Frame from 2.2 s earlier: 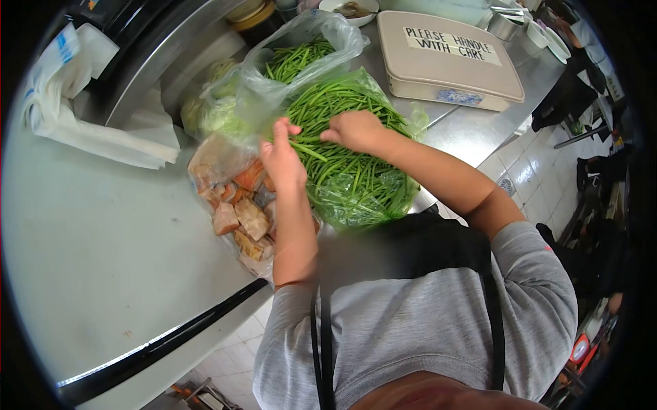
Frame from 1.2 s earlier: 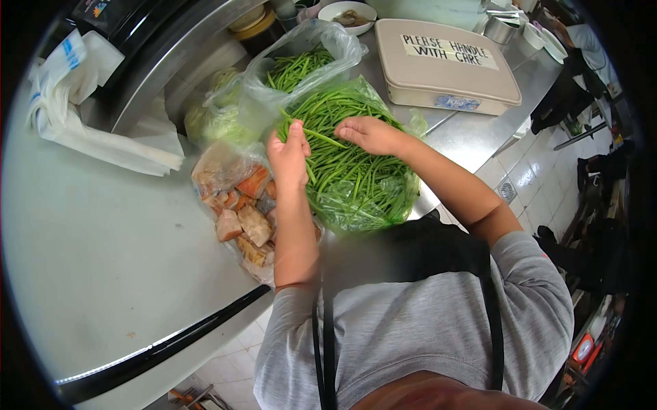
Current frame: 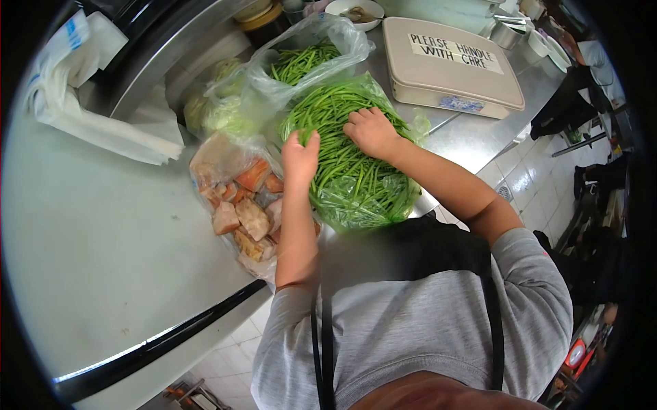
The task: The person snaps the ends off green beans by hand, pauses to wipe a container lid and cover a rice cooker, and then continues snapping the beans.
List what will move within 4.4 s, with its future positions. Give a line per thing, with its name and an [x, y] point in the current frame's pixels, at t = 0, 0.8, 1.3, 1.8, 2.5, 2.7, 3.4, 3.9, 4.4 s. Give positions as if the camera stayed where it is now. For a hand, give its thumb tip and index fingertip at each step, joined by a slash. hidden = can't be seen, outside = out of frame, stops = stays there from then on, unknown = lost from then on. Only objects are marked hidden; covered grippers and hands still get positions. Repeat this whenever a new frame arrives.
bunch of green beans: [305, 138] [300, 144] [300, 148] [313, 138] [306, 144] [307, 147] [293, 157] [316, 140] [302, 144]
left hand: [314, 134]/[312, 133] [305, 123]/[306, 124] [289, 125]/[292, 126] [325, 124]/[324, 121] [314, 126]/[314, 124] [302, 124]/[302, 122] [277, 129]/[279, 131] [329, 123]/[325, 117] [286, 121]/[288, 120]
right hand: [356, 134]/[352, 130] [343, 139]/[346, 138] [349, 139]/[346, 131] [338, 134]/[338, 127] [343, 124]/[342, 124] [343, 142]/[345, 142] [332, 176]/[331, 168] [336, 126]/[330, 127] [349, 149]/[355, 147]

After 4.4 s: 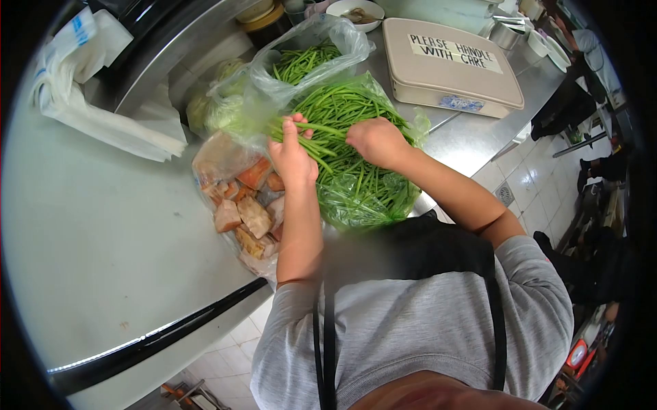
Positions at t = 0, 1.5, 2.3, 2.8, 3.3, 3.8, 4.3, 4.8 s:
bunch of green beans: [303, 141] [314, 143] [307, 153] [329, 150] [310, 150] [330, 152] [310, 147] [317, 137]
left hand: [288, 119]/[289, 117] [326, 127]/[326, 127] [311, 133]/[309, 133] [340, 132]/[336, 129] [303, 125]/[307, 124] [332, 129]/[333, 127] [318, 130]/[315, 127] [332, 131]/[329, 126]
right hand: [349, 147]/[355, 145] [339, 123]/[346, 131] [335, 139]/[339, 133] [359, 122]/[360, 115] [351, 135]/[348, 140] [350, 140]/[357, 136] [337, 125]/[333, 117] [347, 124]/[349, 129]

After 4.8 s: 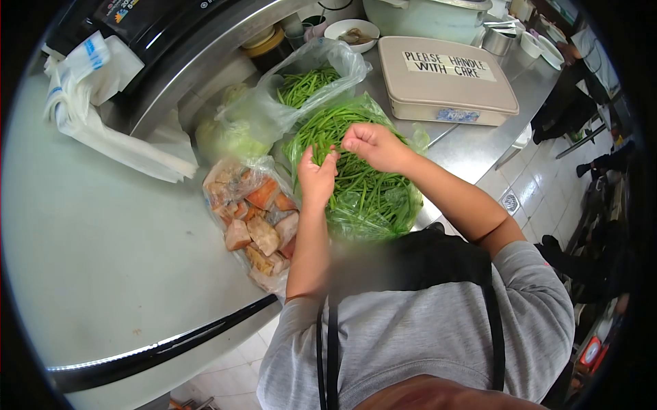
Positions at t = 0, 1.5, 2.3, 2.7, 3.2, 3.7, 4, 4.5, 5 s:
bunch of green beans: [320, 157] [315, 173] [322, 163] [312, 170] [300, 169] [294, 178] [296, 162] [356, 134] [393, 139]
left hand: [334, 150]/[331, 145] [305, 150]/[308, 150] [336, 154]/[331, 147] [310, 145]/[308, 142] [299, 151]/[295, 146] [280, 155]/[282, 157] [310, 152]/[308, 148] [354, 108]/[350, 99] [387, 111]/[387, 104]
right hand: [347, 143]/[350, 148] [334, 143]/[337, 143] [343, 143]/[345, 142] [342, 158]/[349, 157] [346, 146]/[353, 142] [347, 155]/[342, 151] [346, 142]/[343, 136] [394, 147]/[392, 144] [426, 159]/[429, 156]

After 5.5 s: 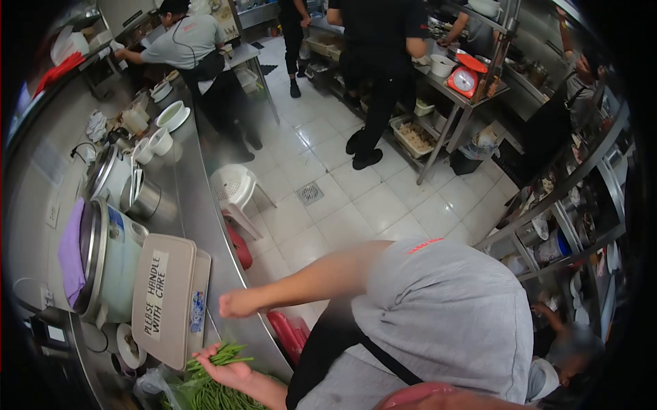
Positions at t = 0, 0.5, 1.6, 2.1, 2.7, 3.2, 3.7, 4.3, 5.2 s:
green plastic bag of green beans: [218, 394] [218, 394] [218, 394] [218, 394] [218, 394] [218, 394] [218, 394] [218, 394] [230, 388]
bunch of green beans: [221, 359] [236, 341] [307, 315] [255, 367] outside outside outside [170, 404] hidden
left hand: [197, 358]/[195, 351] [213, 332]/[213, 327] [283, 304]/[286, 298] [229, 358]/[229, 349] outside outside outside [175, 405]/[164, 407] outside
right hand: [223, 315]/[228, 315] [483, 17]/[481, 23] [541, 84]/[543, 86] [552, 42]/[550, 37] [248, 360]/[247, 351] outside [234, 407]/[231, 400] [255, 401]/[244, 402] [213, 347]/[206, 343]

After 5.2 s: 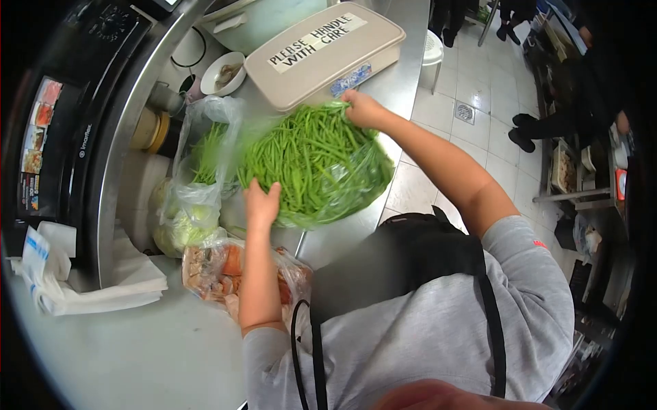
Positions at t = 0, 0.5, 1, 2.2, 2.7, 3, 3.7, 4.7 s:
green plastic bag of green beans: [313, 164] [319, 161] [326, 151] [334, 136] stops
small bunch of green beans: hidden hidden hidden hidden [312, 158] [314, 164] [319, 182] [314, 170]
left hand: [278, 186]/[256, 179] [256, 181]/[239, 179] [290, 183]/[284, 182] [309, 179]/[309, 173] [319, 164]/[322, 157] [316, 168]/[317, 165] [327, 183]/[325, 183] [321, 165]/[317, 179]
right hand: [349, 113]/[343, 105] [386, 119]/[397, 110] [377, 129]/[379, 105] [328, 168]/[332, 163] [330, 154]/[334, 150] [353, 158]/[356, 156] [341, 158]/[340, 149] [344, 122]/[342, 134]

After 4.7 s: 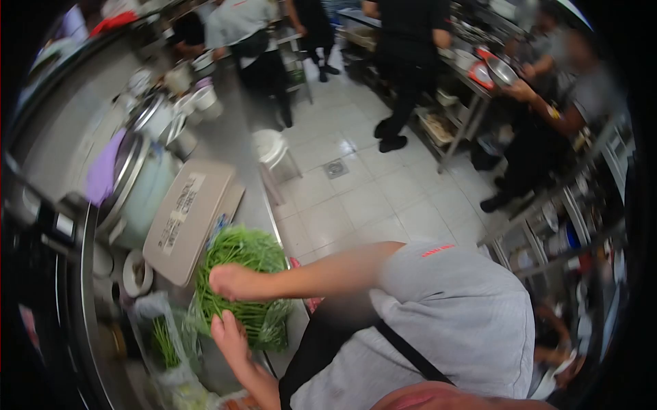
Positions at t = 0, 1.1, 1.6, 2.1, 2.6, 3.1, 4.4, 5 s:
small bunch of green beans: [223, 318] [216, 326] [216, 346] [242, 376] [128, 395] hidden hidden hidden
left hand: [225, 312]/[229, 322] [202, 328]/[208, 317] [193, 342]/[201, 335] [221, 367]/[229, 358] [132, 391]/[128, 384] [148, 381]/[147, 380] [231, 365]/[226, 360] [236, 376]/[236, 372]
right hand: [213, 277]/[218, 285] [232, 314]/[237, 308] [226, 327]/[223, 322] [224, 352]/[208, 348] [255, 349]/[254, 335] [258, 333]/[236, 322] [236, 366]/[210, 360] [232, 359]/[230, 358]

